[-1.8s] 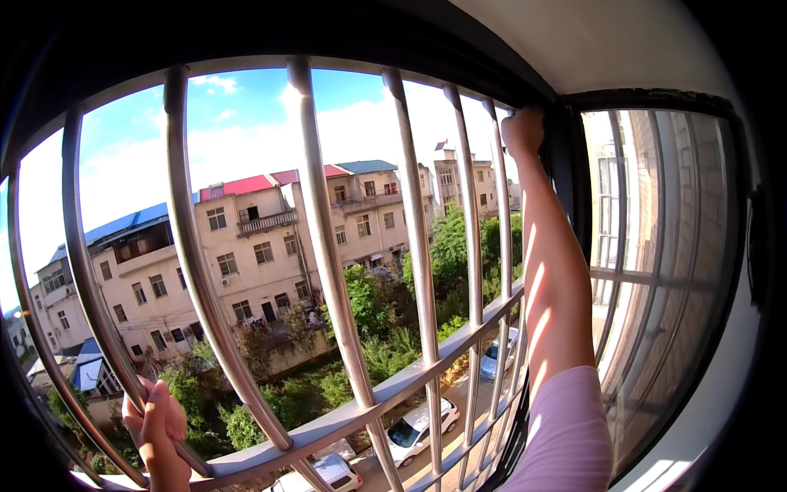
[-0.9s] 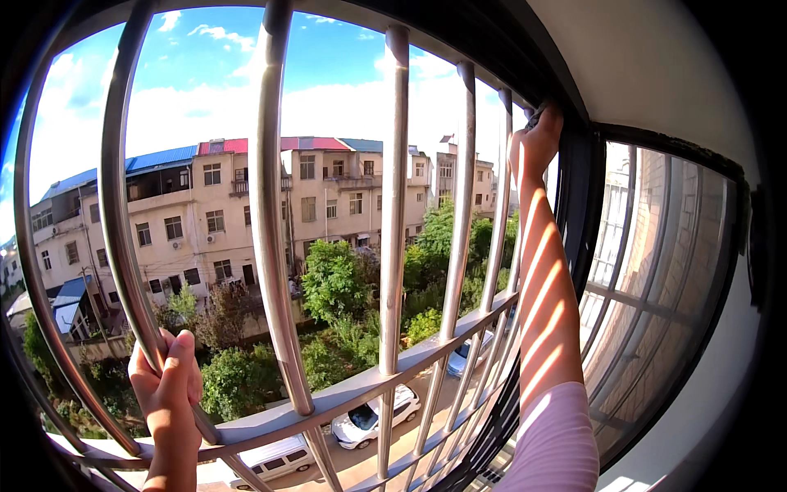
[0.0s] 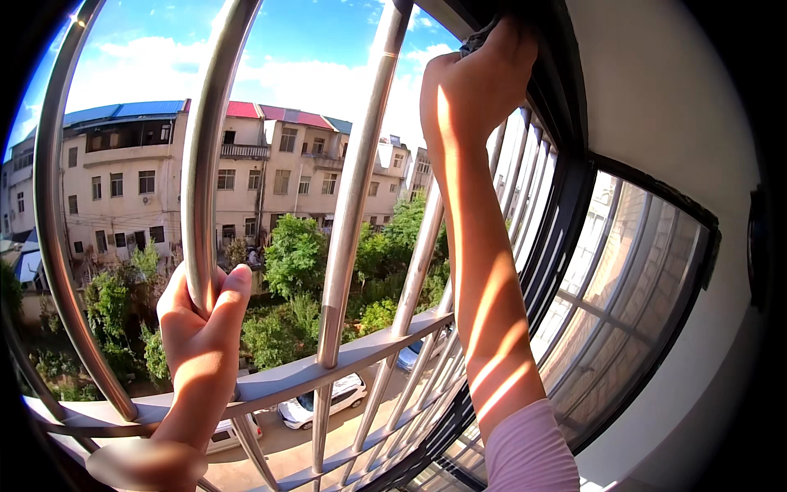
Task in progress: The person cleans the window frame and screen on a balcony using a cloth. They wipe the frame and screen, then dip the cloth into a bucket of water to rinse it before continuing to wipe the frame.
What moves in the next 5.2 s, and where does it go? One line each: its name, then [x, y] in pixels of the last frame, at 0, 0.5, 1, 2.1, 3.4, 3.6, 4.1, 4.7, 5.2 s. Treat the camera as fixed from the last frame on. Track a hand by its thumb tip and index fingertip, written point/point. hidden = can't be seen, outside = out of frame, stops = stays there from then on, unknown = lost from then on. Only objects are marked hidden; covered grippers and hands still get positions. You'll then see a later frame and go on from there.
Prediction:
gray cloth: [477, 38] [519, 100] [372, 411] outside outside outside outside outside outside
left hand: [240, 273]/[224, 298] [249, 263]/[238, 284] [233, 491]/outside outside outside outside outside outside outside
right hand: [469, 55]/[506, 17] [519, 121]/[532, 88] [396, 378]/[364, 378] outside outside outside outside outside outside

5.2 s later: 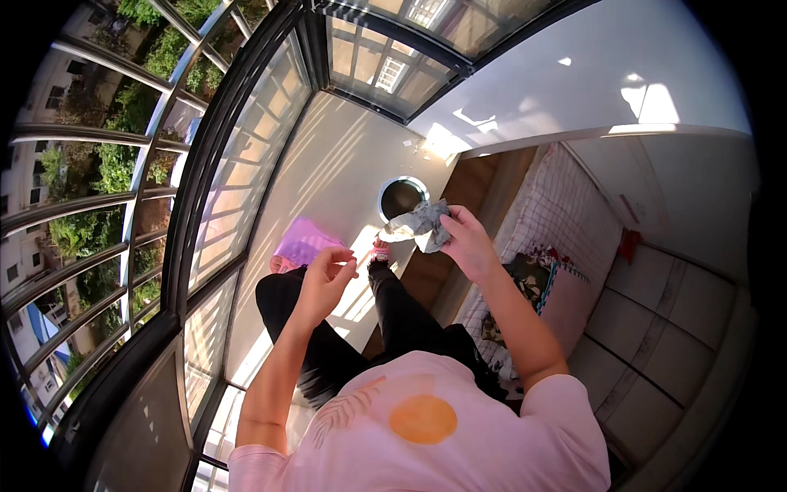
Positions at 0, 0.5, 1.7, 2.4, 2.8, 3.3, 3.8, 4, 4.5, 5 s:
gray cloth: [421, 225] [447, 248] [422, 197] [402, 203] [405, 211] [405, 212] [399, 203] stops
left hand: [348, 260]/[347, 254] [410, 226]/[423, 237] [398, 196]/[400, 207] [397, 193]/[393, 192] [412, 197]/[412, 200] [404, 212]/[410, 210] [398, 201]/[393, 201] [400, 196]/[394, 199] [403, 195]/[403, 200] [395, 194]/[395, 196]
right hand: [447, 217]/[439, 211] [441, 282]/[440, 272] [423, 207]/[423, 197] [402, 206]/[406, 203] [407, 217]/[409, 212] [412, 210]/[411, 195] [405, 207]/[409, 198] stops

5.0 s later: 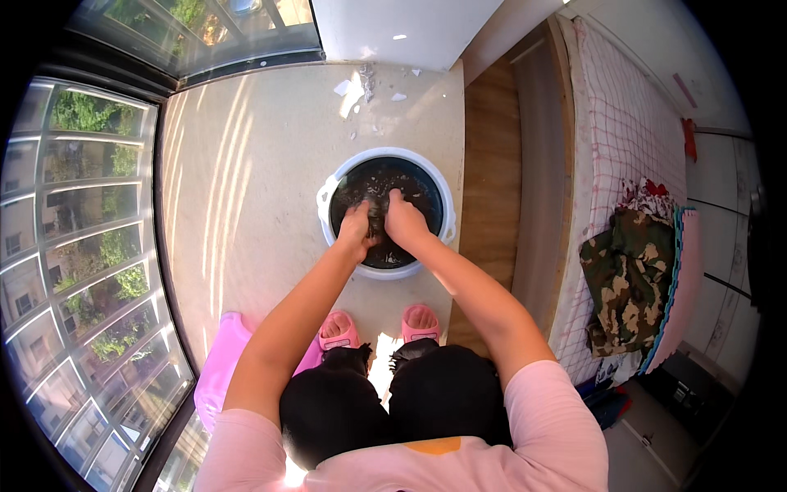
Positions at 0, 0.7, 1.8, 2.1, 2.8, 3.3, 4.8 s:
gray cloth: [378, 214] [379, 213] [383, 210] [362, 225] [378, 216] [394, 211] [366, 202]
left hand: [365, 198]/[370, 201] [364, 205]/[353, 203] [369, 201]/[375, 203] [367, 198]/[383, 200] [375, 225]/[364, 201] [391, 213]/[382, 200] [367, 191]/[364, 209]
right hand: [384, 211]/[390, 204] [396, 215]/[406, 201] [395, 190]/[403, 191] [357, 233]/[364, 225] [385, 208]/[395, 202] [405, 205]/[391, 213] [374, 215]/[377, 201]

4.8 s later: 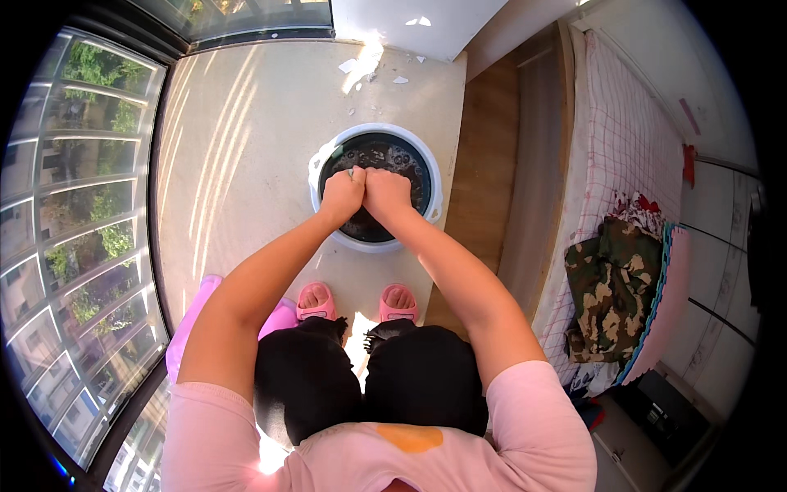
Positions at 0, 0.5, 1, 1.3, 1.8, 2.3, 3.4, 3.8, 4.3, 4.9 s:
left hand: [360, 164]/[356, 183] [370, 166]/[368, 171] unknown
right hand: [365, 189]/[370, 177] [384, 195]/[384, 177] unknown

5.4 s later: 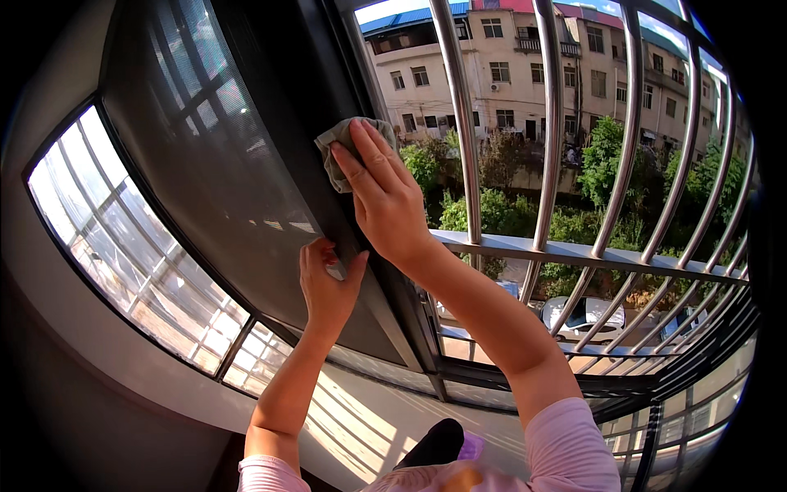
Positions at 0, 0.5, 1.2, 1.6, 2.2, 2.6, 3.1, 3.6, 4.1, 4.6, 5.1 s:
gray cloth: [350, 150] [350, 150] hidden outside outside hidden outside hidden hidden hidden hidden
left hand: [362, 256]/[333, 243] [374, 273]/[342, 259] [378, 277]/[344, 265] [372, 266]/[345, 258] [275, 217]/[270, 212] outside outside outside outside outside outside

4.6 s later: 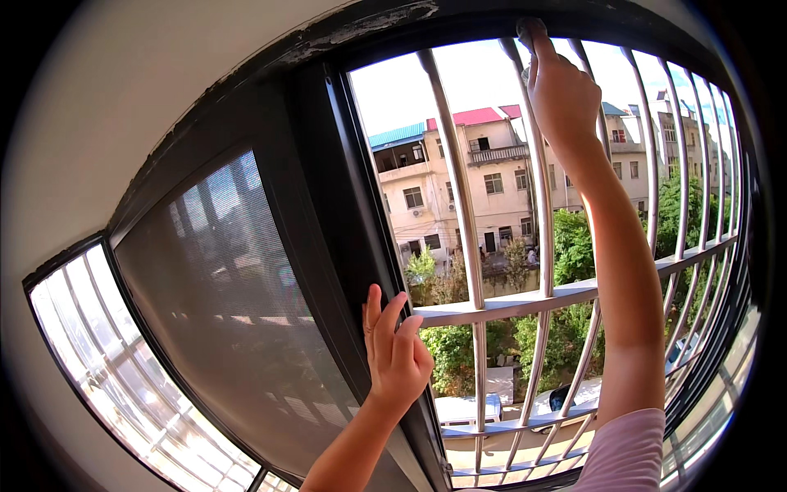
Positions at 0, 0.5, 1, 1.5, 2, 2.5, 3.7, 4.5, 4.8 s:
gray cloth: [528, 49] [606, 171] [461, 296] [460, 284] [347, 106] [351, 100] [346, 135] [350, 100] [346, 100]
left hand: [400, 330]/[416, 321] [400, 330]/[417, 322] [420, 338]/[402, 316] [410, 340]/[402, 324] [354, 338]/[366, 337] [359, 339]/[369, 340] [355, 340]/[367, 321] [367, 338]/[372, 311] [365, 337]/[371, 311]
right hand: [541, 57]/[537, 26] [613, 155]/[601, 158] [470, 265]/[448, 268] [448, 280]/[450, 269] [355, 93]/[360, 78] [350, 88]/[346, 79] [350, 112]/[349, 114] [336, 68]/[353, 79] [347, 80]/[355, 74]

